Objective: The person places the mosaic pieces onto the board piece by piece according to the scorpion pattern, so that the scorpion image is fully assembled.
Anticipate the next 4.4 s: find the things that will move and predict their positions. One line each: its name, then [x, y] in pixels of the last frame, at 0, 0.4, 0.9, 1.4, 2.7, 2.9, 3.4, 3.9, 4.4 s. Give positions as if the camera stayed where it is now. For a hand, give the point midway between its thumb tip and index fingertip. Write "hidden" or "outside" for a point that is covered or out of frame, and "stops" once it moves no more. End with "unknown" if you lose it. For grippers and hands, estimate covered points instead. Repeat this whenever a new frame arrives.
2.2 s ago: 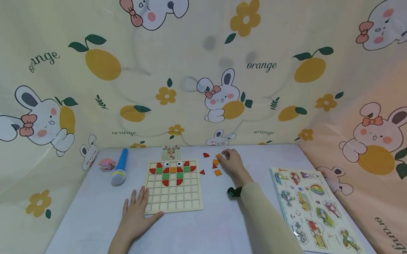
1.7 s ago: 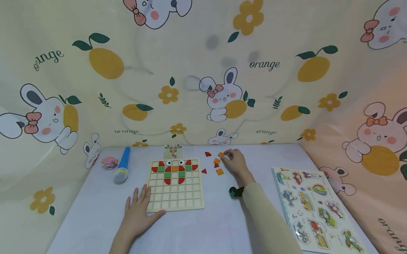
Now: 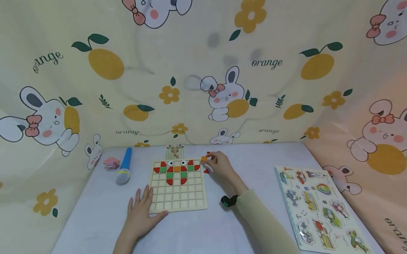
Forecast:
orange square tile: [204, 159] [183, 167] [177, 172] stops
right hand: [209, 159] [188, 167] [182, 172] [182, 173] [215, 159] [222, 159] [224, 160] stops

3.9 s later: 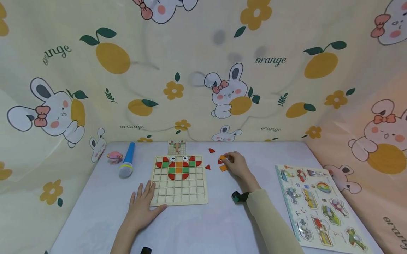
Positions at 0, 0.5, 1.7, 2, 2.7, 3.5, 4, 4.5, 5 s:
orange square tile: [222, 158] [222, 158] [178, 176] stops
right hand: [227, 158] [228, 157] [182, 176] [182, 177] [197, 167] [225, 169] [226, 168] [229, 169] [224, 168]

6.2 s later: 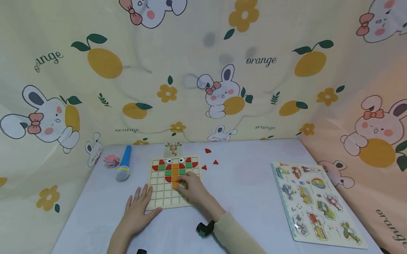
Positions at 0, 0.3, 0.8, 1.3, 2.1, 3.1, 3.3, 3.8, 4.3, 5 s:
red quarter-circle tile: [208, 151] [208, 151] [208, 151] [208, 151] [208, 151] [208, 150] [210, 151] [197, 167] [180, 187] [175, 193]
right hand: [179, 185] [179, 185] [178, 185] [178, 185] [216, 154] [211, 151] [211, 152] [198, 167] [181, 188] [178, 195]

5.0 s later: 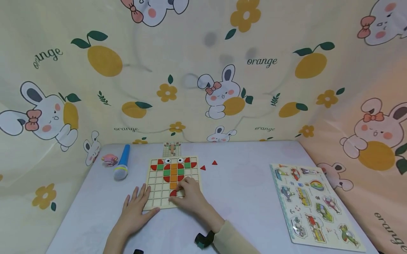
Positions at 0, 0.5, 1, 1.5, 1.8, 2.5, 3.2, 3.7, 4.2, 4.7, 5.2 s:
right hand: [176, 195] [177, 193] [176, 191] [177, 189] [176, 193] [179, 192] [179, 191] [179, 190] [216, 164] [218, 162] [213, 164]

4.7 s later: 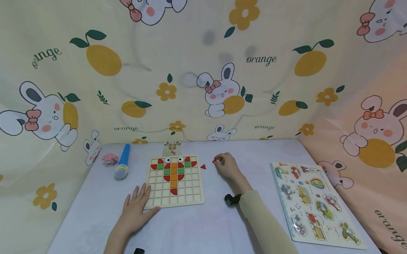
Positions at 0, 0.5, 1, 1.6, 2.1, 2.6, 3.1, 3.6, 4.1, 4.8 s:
red triangle tile: [215, 162] [210, 162] [183, 184] [181, 190] stops
red triangle tile: [203, 167] [203, 167] [203, 167] [203, 167] [203, 167] [203, 167] [203, 167] [203, 168] [204, 167] [200, 174]
right hand: [218, 161] [213, 163] [187, 185] [184, 191] [185, 191] [185, 192] [188, 187] [208, 167] [207, 167] [202, 176]

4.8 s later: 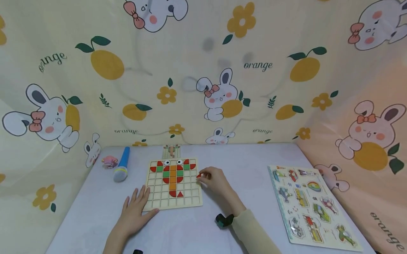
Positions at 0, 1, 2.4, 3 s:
red triangle tile: [199, 176] [180, 199] stops
right hand: [201, 177] [184, 200] [185, 194] [185, 194]

